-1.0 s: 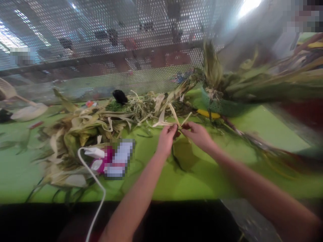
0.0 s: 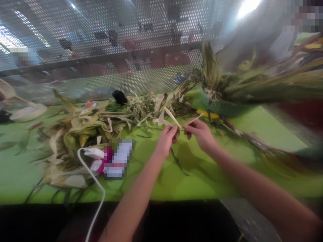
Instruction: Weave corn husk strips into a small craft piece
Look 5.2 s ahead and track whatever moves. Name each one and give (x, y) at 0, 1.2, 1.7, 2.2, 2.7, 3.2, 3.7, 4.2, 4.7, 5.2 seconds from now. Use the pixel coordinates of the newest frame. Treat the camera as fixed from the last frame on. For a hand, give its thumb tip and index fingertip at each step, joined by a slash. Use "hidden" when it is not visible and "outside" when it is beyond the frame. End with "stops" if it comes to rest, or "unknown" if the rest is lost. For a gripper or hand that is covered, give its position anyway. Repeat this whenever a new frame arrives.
small woven corn husk piece: (180, 129) (187, 132) (179, 127) (181, 128) (182, 129) (173, 128) (177, 134) (175, 126) (173, 126) (181, 128)
left hand: (180, 126)/(178, 130) (191, 136)/(191, 136) (180, 127)/(182, 129) (182, 129)/(181, 134) (183, 131)/(184, 135) (173, 124)/(174, 127) (179, 135)/(178, 135) (177, 128)/(175, 129) (174, 124)/(173, 129) (184, 130)/(185, 132)
right hand: (183, 126)/(186, 128) (185, 125)/(190, 128) (181, 129)/(180, 127) (184, 127)/(185, 129) (183, 127)/(185, 129) (178, 134)/(181, 139) (180, 139)/(173, 138) (184, 129)/(182, 127) (181, 134)/(175, 130) (185, 126)/(186, 128)

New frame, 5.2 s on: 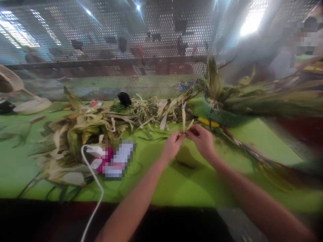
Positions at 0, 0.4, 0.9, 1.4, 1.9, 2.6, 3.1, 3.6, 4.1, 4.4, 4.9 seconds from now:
small woven corn husk piece: (183, 133) (179, 133) (177, 133) (180, 133) (182, 134) (180, 138) stops
left hand: (186, 136)/(186, 137) (180, 131)/(179, 136) (177, 131)/(178, 135) (181, 136)/(180, 140) (186, 137)/(184, 141) (183, 141)/(180, 143) (182, 141)/(178, 144) stops
right hand: (187, 132)/(188, 133) (182, 136)/(186, 133) (180, 143)/(178, 143) (184, 135)/(183, 135) (184, 134)/(184, 135) (186, 133)/(186, 132) (185, 136)/(185, 137) (186, 137)/(185, 138) (186, 136)/(185, 138) (186, 137)/(184, 139) (184, 139)/(183, 140)

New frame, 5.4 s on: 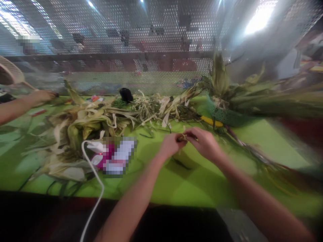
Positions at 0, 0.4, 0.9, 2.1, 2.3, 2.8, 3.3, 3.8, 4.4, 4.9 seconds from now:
small woven corn husk piece: (182, 138) (183, 141) (183, 141) (177, 134) (175, 133) (177, 133) (178, 133) (186, 135) (188, 140) (194, 142)
left hand: (186, 142)/(185, 143) (186, 145)/(186, 146) (188, 145)/(186, 147) (181, 129)/(179, 131) (177, 127)/(176, 130) (182, 129)/(178, 132) (180, 127)/(177, 132) (187, 132)/(186, 138) (191, 143)/(190, 144) (196, 148)/(196, 151)
right hand: (189, 137)/(184, 135) (186, 141)/(182, 139) (186, 139)/(186, 139) (179, 141)/(180, 141) (180, 145)/(180, 146) (189, 131)/(186, 134) (190, 135)/(190, 138) (190, 130)/(193, 134) (187, 135)/(187, 134) (192, 129)/(195, 132)

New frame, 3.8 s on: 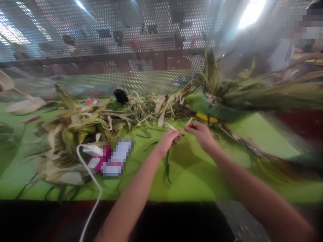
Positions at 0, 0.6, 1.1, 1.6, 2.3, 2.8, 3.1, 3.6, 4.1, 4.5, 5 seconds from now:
small woven corn husk piece: (181, 132) (183, 138) (189, 140) (184, 132) (179, 132) (178, 132) (177, 131) (179, 133) (177, 132) (179, 130) (180, 131)
left hand: (181, 130)/(181, 136) (186, 141)/(186, 141) (192, 144)/(192, 148) (183, 132)/(185, 134) (179, 128)/(178, 135) (177, 129)/(178, 133) (176, 128)/(178, 130) (178, 129)/(179, 129) (177, 127)/(175, 133) (179, 128)/(178, 130) (179, 128)/(177, 131)
right hand: (185, 128)/(188, 131) (181, 133)/(182, 132) (187, 127)/(189, 129) (184, 127)/(188, 131) (182, 134)/(184, 136) (184, 131)/(187, 134) (182, 132)/(185, 134) (179, 137)/(181, 140) (184, 137)/(184, 138) (179, 132)/(180, 131) (184, 128)/(186, 133)

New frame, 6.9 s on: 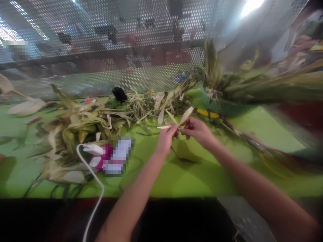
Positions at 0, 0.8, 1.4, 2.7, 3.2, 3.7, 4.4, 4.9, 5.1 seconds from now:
left hand: (178, 125)/(178, 129) (185, 131)/(186, 134) (184, 129)/(186, 133) (180, 132)/(182, 132) (178, 126)/(176, 130) (178, 124)/(175, 129) (184, 128)/(183, 131) (177, 125)/(176, 130) (175, 124)/(175, 129)
right hand: (179, 131)/(182, 126) (183, 125)/(184, 127) (185, 122)/(186, 124) (180, 133)/(175, 126) (183, 129)/(180, 130) (181, 132)/(176, 129) (185, 125)/(187, 127) (179, 131)/(181, 130) (182, 126)/(181, 127)

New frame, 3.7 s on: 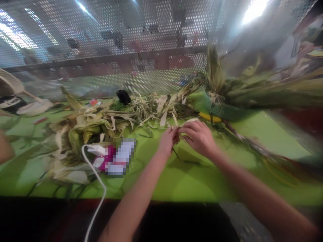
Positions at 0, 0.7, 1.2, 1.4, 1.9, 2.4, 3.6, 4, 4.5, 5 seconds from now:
left hand: (180, 127)/(177, 132) (187, 131)/(185, 134) (180, 128)/(179, 133) (177, 127)/(178, 132) (184, 133)/(184, 136) (183, 132)/(182, 137) (184, 135)/(181, 139) (183, 136)/(179, 139) (182, 136)/(180, 140) (183, 140)/(181, 142)
right hand: (184, 135)/(179, 132) (188, 128)/(189, 130) (181, 134)/(184, 133) (185, 129)/(184, 130) (185, 130)/(184, 129) (186, 128)/(187, 126) (185, 132)/(184, 132) (187, 132)/(185, 133) (187, 132)/(185, 133) (185, 136)/(183, 138)

